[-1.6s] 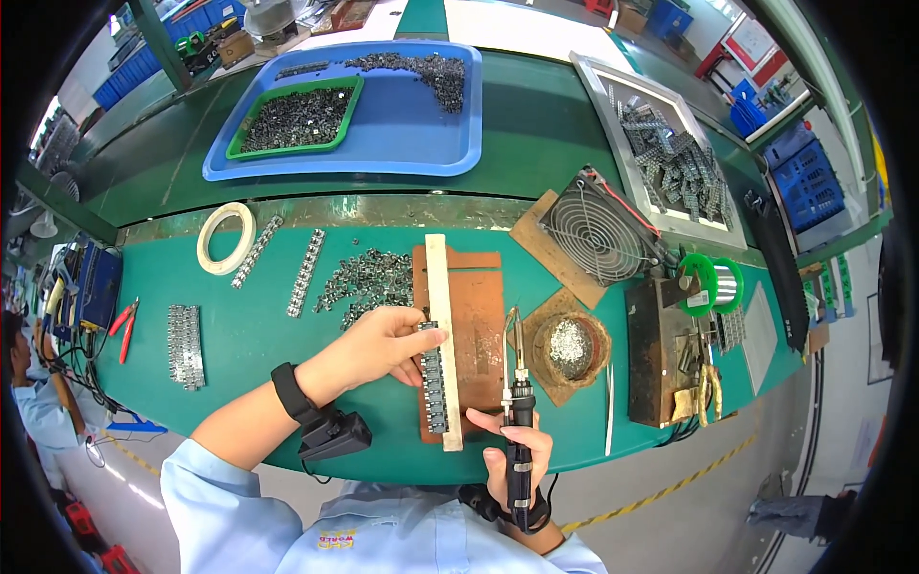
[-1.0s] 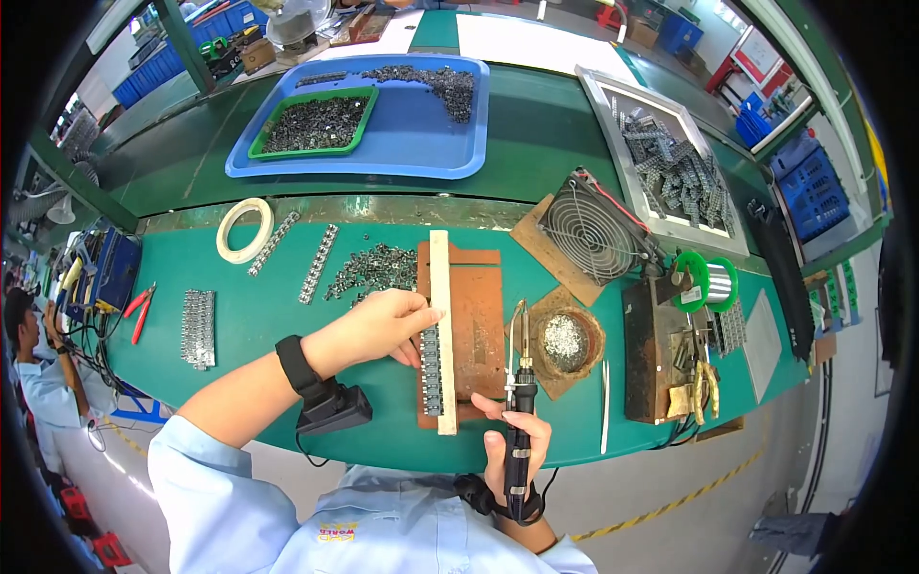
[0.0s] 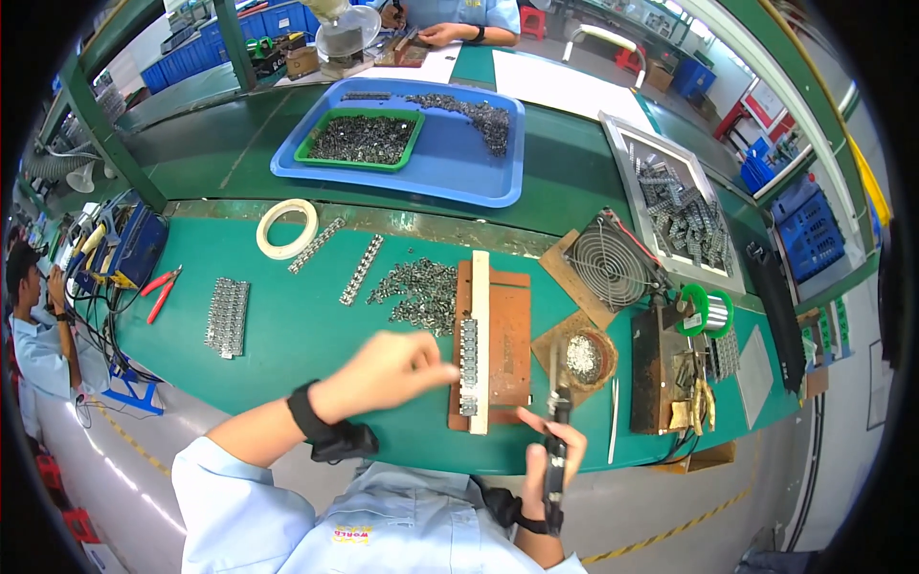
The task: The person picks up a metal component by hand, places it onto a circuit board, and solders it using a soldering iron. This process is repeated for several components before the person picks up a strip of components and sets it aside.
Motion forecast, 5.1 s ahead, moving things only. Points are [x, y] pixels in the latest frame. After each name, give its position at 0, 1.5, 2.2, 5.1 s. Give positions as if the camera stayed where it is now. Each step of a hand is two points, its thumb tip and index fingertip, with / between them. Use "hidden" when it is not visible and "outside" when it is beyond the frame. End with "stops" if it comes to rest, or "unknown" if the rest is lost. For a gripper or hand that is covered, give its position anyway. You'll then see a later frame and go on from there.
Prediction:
black soldering iron: [557, 430] [559, 384] [544, 392] [517, 409]
left hand: [443, 374]/[427, 355] [442, 349]/[443, 339] [451, 330]/[453, 321] [455, 331]/[452, 322]
right hand: [532, 447]/[551, 428] [542, 420]/[568, 385] [522, 429]/[553, 392] [506, 444]/[529, 402]

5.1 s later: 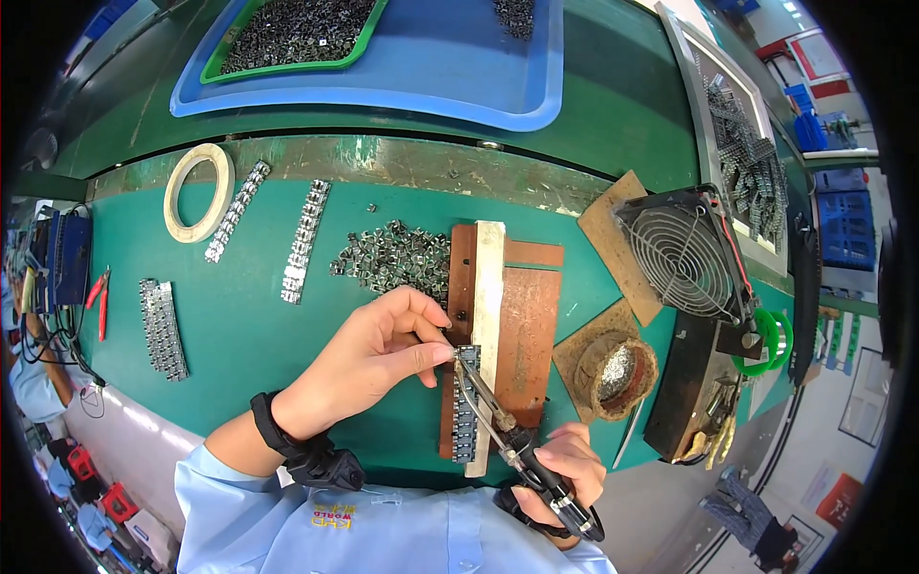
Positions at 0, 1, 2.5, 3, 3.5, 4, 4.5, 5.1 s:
black soldering iron: [526, 452] [581, 429] [581, 429] [581, 429] [579, 429] [578, 430] [578, 429] [564, 432]
left hand: [448, 352]/[444, 330] [415, 368]/[420, 355] [421, 365]/[432, 358] [435, 366]/[432, 361] [440, 362]/[435, 351] [443, 366]/[443, 371] stops
right hand: [507, 492]/[542, 452] [563, 469]/[600, 429] [567, 469]/[598, 428] [565, 469]/[597, 429] [562, 470]/[595, 429] [561, 469]/[595, 428] [559, 469]/[596, 430] [540, 473]/[583, 438]

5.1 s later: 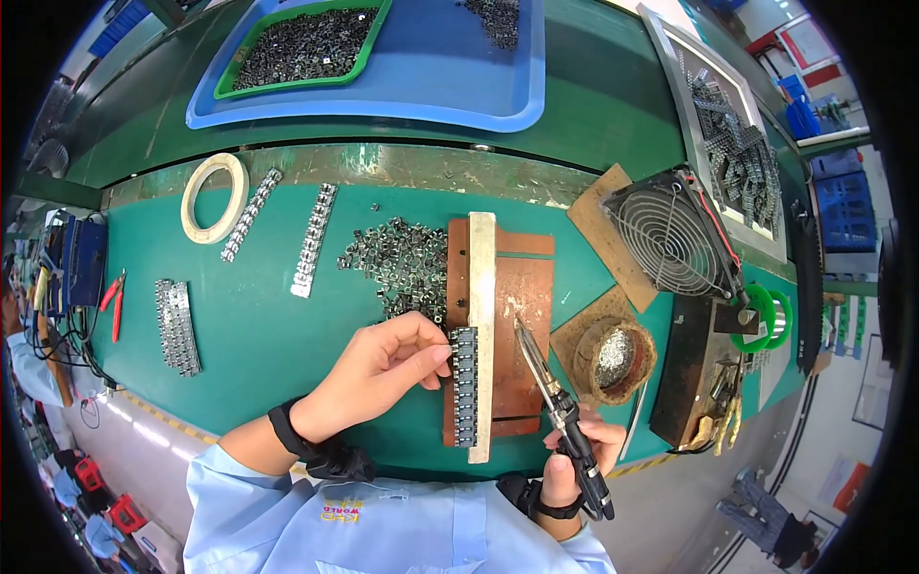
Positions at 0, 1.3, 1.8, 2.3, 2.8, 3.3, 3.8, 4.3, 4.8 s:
black soldering iron: [566, 416] [531, 444] [533, 446] [526, 450] [577, 417] [577, 418] [572, 418] stops
small metal component: hidden hidden hidden hidden hidden hidden [426, 343] [445, 356] [448, 357]
right hand: [543, 458]/[585, 423] [513, 476]/[549, 446] [512, 478]/[551, 449] [508, 482]/[542, 453] [551, 459]/[594, 425] [557, 458]/[594, 419] [554, 461]/[591, 422] stops

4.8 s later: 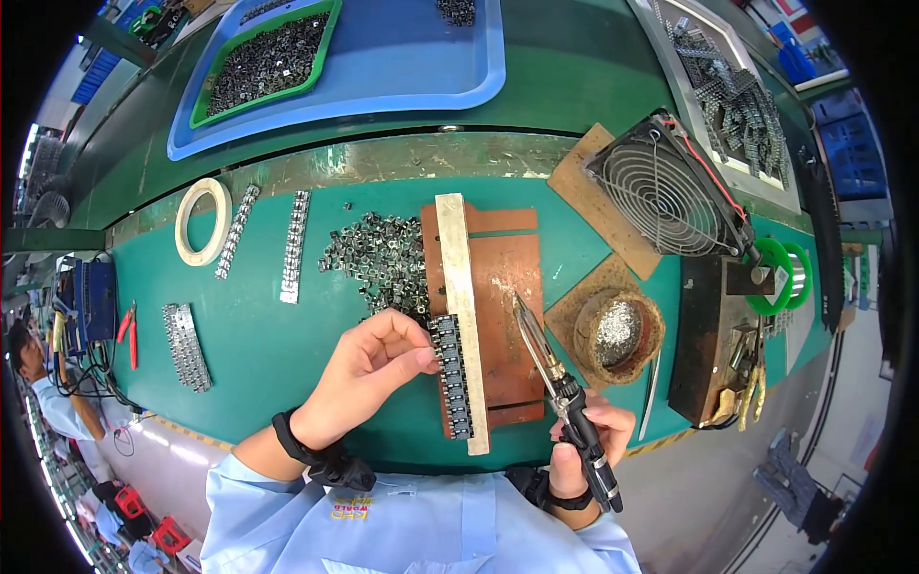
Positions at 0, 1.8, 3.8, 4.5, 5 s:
black soldering iron: [570, 403] [525, 442] [565, 416] stops
small metal component: hidden hidden hidden [410, 328] [418, 351]
right hand: [550, 451]/[592, 410] [516, 476]/[546, 444] [544, 454]/[579, 424] [545, 450]/[579, 422] [545, 446]/[579, 421]

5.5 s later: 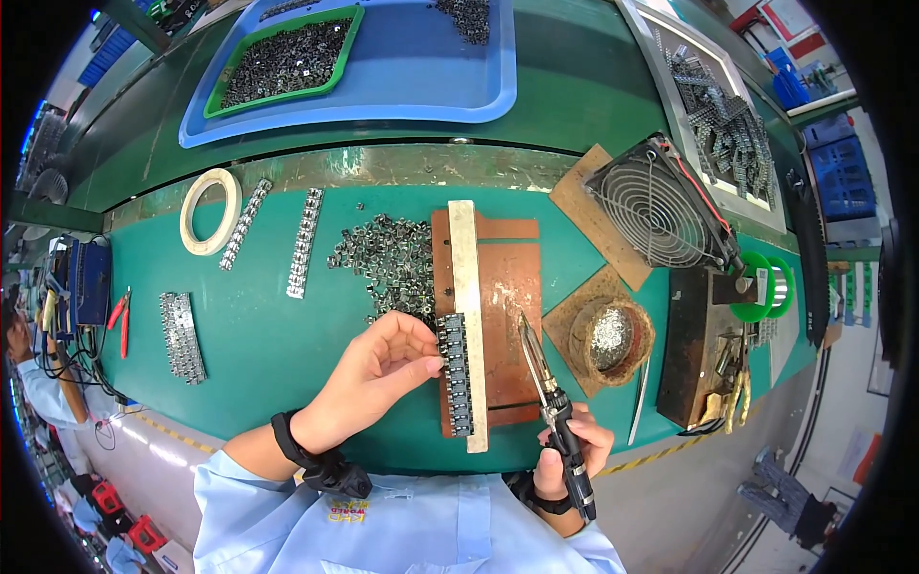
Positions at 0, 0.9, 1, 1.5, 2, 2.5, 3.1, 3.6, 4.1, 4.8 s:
black soldering iron: [559, 413] [558, 413] [559, 413] [558, 414] [528, 453] [528, 451] [518, 447] [516, 449] [520, 452] [508, 457]
right hand: [539, 452]/[574, 422] [538, 450]/[572, 426] [537, 451]/[572, 427] [536, 451]/[571, 426] [517, 492]/[551, 460] [514, 486]/[549, 458] [509, 488]/[539, 452] [506, 490]/[537, 455] [511, 488]/[541, 458] [496, 488]/[524, 466]

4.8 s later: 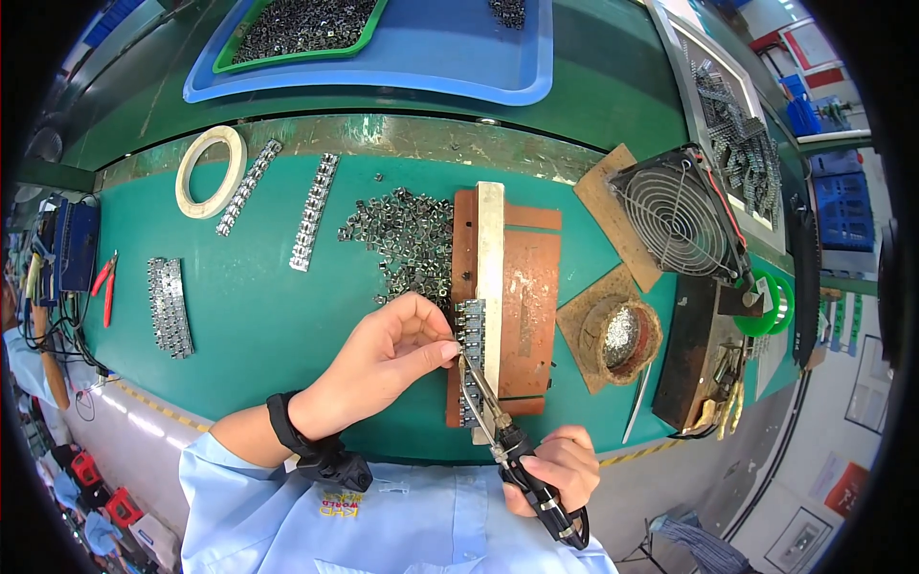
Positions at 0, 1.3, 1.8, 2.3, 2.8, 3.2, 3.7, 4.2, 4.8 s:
black soldering iron: [514, 451] [573, 416] [569, 417] [565, 416] [565, 417] [565, 432] [529, 448] stops
small metal component: hidden hidden [427, 351] [440, 357] [457, 362] stops
left hand: [453, 350]/[447, 340] [422, 332]/[431, 324] [419, 358]/[419, 346] [430, 361]/[433, 351] [450, 368]/[445, 333] stops
right hand: [500, 482]/[531, 460] [548, 450]/[587, 423] [546, 455]/[583, 424] [544, 456]/[579, 421] [545, 456]/[579, 421] [548, 469]/[584, 433] [515, 483]/[553, 453] [514, 486]/[548, 453] [510, 487]/[545, 454]

